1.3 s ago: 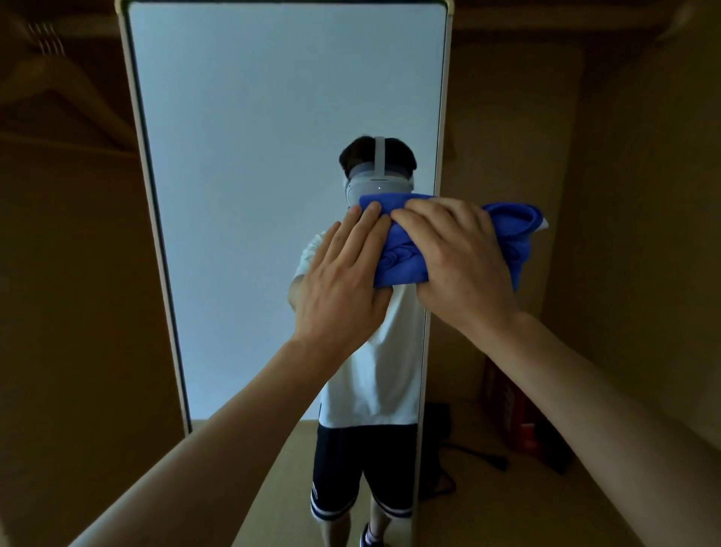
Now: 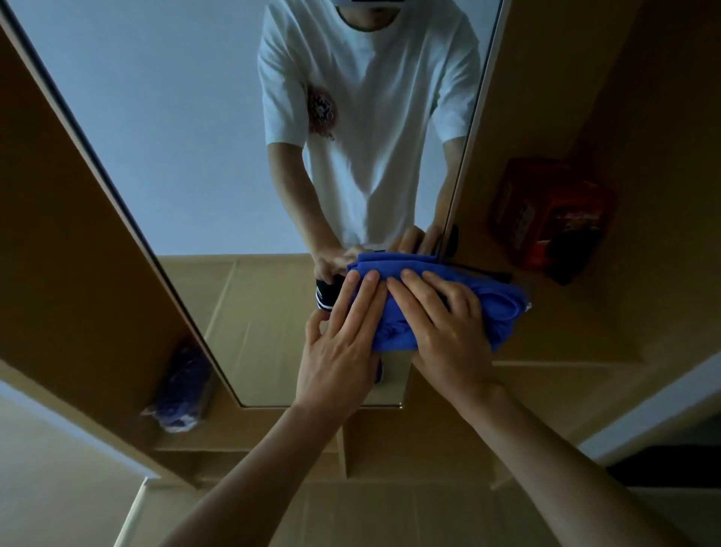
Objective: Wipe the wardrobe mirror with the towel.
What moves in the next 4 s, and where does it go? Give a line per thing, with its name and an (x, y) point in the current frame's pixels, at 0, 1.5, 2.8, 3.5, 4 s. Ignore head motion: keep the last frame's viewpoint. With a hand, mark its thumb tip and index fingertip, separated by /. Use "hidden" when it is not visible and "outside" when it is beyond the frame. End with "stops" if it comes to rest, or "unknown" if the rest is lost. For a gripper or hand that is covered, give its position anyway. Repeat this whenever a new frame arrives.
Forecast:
blue towel: (434, 300) (404, 443) (492, 244) outside hidden
left hand: (374, 346)/(373, 283) (366, 457)/(368, 418) (387, 285)/(394, 189) unknown
right hand: (417, 314)/(400, 275) (391, 457)/(376, 427) (445, 263)/(420, 182) unknown

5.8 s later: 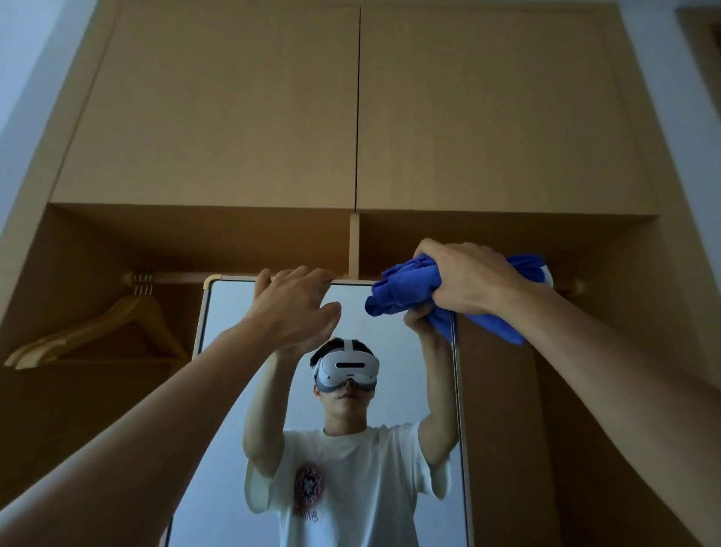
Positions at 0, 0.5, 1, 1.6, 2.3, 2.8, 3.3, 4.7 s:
blue towel: (456, 291) (399, 288) (428, 289) (397, 293) (362, 287) (397, 290) (328, 290) (265, 282)
left hand: (341, 298)/(334, 271) (327, 300)/(328, 289) (327, 299)/(334, 269) (287, 295)/(287, 270) (276, 293)/(284, 279) (267, 292)/(280, 268) (250, 297)/(255, 274) (228, 330)/(225, 278)
right hand: (436, 290)/(419, 264) (372, 280)/(363, 264) (404, 277)/(394, 266) (372, 281)/(364, 266) (334, 274)/(328, 271) (372, 274)/(365, 269) (302, 274)/(292, 269) (239, 266)/(229, 264)

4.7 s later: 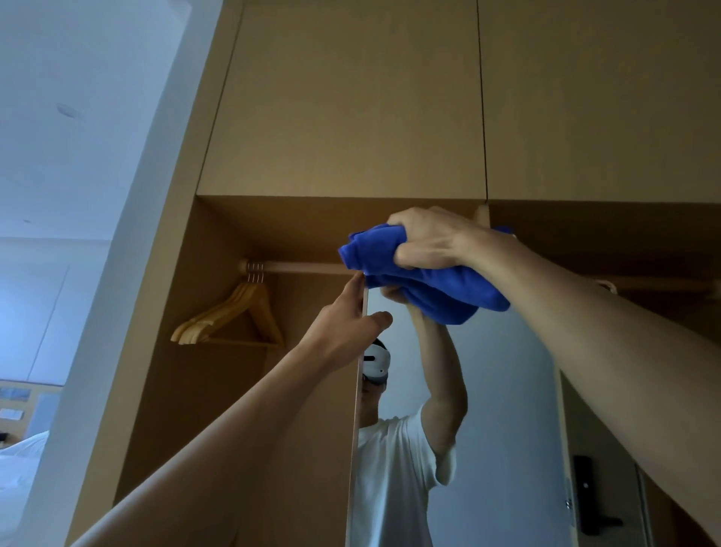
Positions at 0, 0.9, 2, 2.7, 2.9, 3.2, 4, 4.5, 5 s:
blue towel: (426, 271) (407, 271) (351, 253) (322, 278) (326, 286) (329, 283) (329, 318) (332, 385) (336, 404)
left hand: (396, 316)/(376, 265) (377, 334)/(360, 290) (375, 307)/(347, 291) (354, 281)/(336, 311) (339, 305)/(334, 306) (354, 281)/(334, 281) (348, 305)/(328, 303) (363, 360)/(344, 362) (364, 388)/(344, 385)
right hand: (401, 254)/(390, 251) (378, 256)/(369, 248) (346, 267)/(318, 276) (380, 257)/(370, 257) (385, 267)/(377, 277) (380, 269)/(373, 279) (372, 272)/(361, 266) (375, 269)/(354, 254) (379, 265)/(362, 257)

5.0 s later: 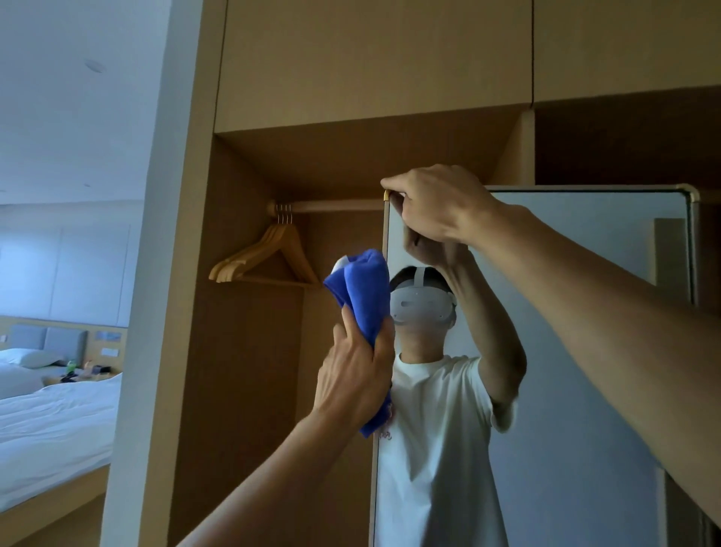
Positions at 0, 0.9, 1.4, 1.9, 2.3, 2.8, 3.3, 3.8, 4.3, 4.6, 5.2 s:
blue towel: (364, 333) (360, 385) (366, 353) (359, 341) (361, 443) (358, 401) (358, 522) (356, 544) (353, 496) outside outside
left hand: (391, 317)/(371, 315) (391, 369)/(361, 353) (398, 345)/(365, 332) (388, 323)/(349, 313) (390, 440)/(365, 435) (387, 393)/(356, 383) (385, 506)/(366, 491) (379, 544)/(359, 538) (377, 487)/(355, 466) outside outside
right hand: (404, 189)/(387, 183) (408, 209)/(378, 184) (411, 205)/(381, 181) (382, 260)/(367, 251) (384, 358)/(380, 361) (377, 336)/(365, 328) (362, 448)/(364, 439) (366, 483)/(365, 471) (365, 430)/(367, 421) (359, 527)/(373, 523) (362, 506)/(369, 504)

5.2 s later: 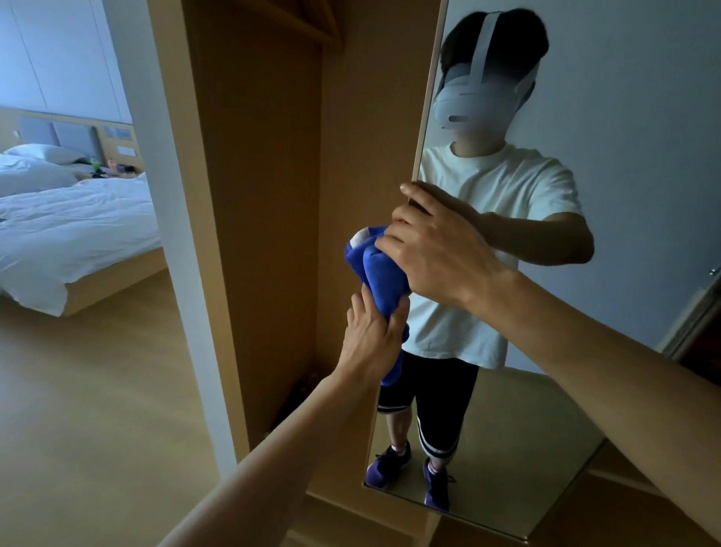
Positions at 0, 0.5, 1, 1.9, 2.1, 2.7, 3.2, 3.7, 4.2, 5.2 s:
blue towel: (381, 299) (380, 332) (375, 370) (373, 399) (371, 373) (362, 427) (362, 427) (358, 451) (361, 443) (361, 468)
left hand: (402, 295)/(387, 291) (399, 325)/(380, 311) (393, 374)/(374, 364) (386, 401)/(376, 392) (390, 373)/(378, 360) (377, 432)/(370, 418) (376, 429)/(367, 424) (375, 455)/(364, 443) (373, 445)/(366, 425) (372, 467)/(366, 448)
right hand: (401, 241)/(405, 247) (399, 284)/(405, 284) (397, 317)/(410, 324) (394, 353)/(398, 349) (393, 339)/(396, 336) (393, 427)/(381, 407) (398, 462)/(384, 450) (388, 497)/(387, 475) (401, 519)/(396, 489) (393, 533)/(388, 503)

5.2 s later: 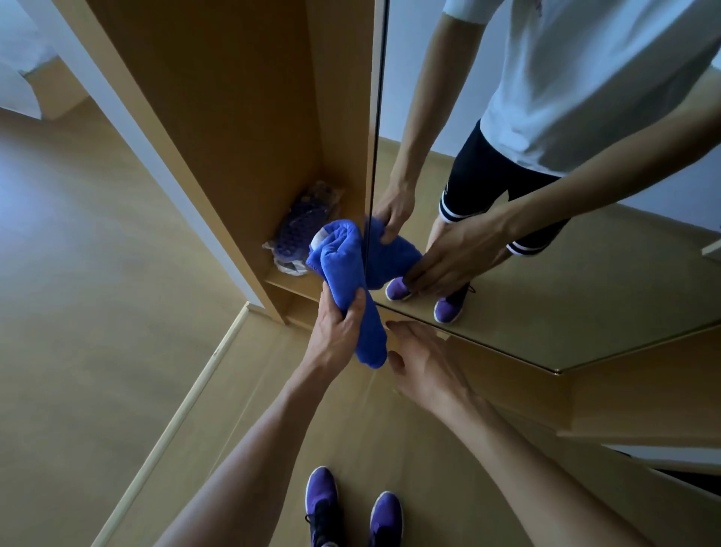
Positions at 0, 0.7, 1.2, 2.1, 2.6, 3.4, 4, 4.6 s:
blue towel: (347, 288) (346, 306) (344, 310) (368, 325) (364, 319) (434, 351) (420, 353) (433, 361)
framed full-length mirror: (541, 152) (541, 152) (541, 152) (541, 152) (511, 183) (528, 180) (530, 183) (523, 205)
left hand: (364, 287)/(355, 263) (362, 313)/(349, 288) (336, 295)/(319, 288) (336, 289)/(324, 257) (360, 253)/(363, 244) (359, 245)/(359, 250) (357, 261)/(354, 270) (358, 267)/(347, 279)
right hand: (389, 353)/(388, 323) (361, 337)/(356, 357) (365, 336)/(366, 335) (353, 323)/(355, 313) (352, 304)/(349, 293) (420, 335)/(421, 318) (404, 348)/(415, 326) (419, 361)/(430, 340)

